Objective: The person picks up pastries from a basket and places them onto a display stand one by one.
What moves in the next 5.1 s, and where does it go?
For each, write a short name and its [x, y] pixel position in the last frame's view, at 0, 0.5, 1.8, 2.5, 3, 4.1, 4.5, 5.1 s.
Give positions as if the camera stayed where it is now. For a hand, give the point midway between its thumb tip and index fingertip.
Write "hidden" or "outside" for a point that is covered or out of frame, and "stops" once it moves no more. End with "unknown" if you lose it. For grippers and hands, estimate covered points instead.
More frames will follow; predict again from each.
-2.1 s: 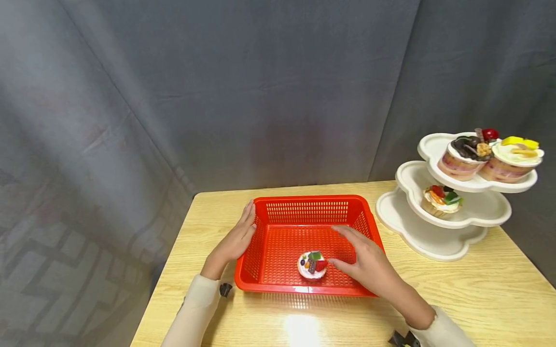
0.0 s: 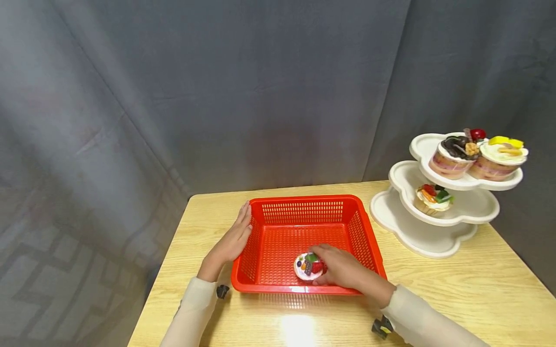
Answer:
white-frosted cupcake with strawberry and blueberries: [308, 266] [308, 262] [309, 245] [312, 239] [320, 235] [355, 229] [374, 230] [406, 230]
right hand: [314, 272] [313, 268] [313, 251] [316, 245] [323, 240] [360, 234] [381, 234] [413, 234]

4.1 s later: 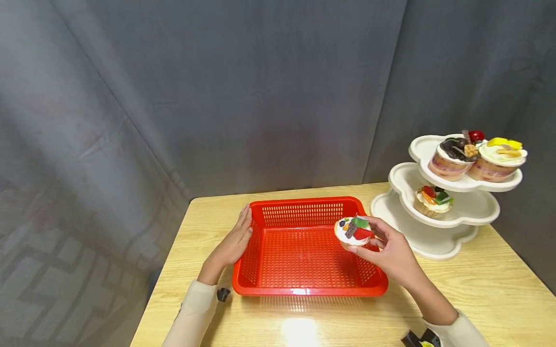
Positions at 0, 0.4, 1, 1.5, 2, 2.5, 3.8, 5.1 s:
white-frosted cupcake with strawberry and blueberries: [354, 231] [374, 232] [406, 231] [435, 232] [469, 229] [491, 222] [488, 207] [482, 202]
right hand: [360, 235] [381, 236] [413, 236] [444, 236] [481, 231] [500, 226] [498, 208] [494, 204]

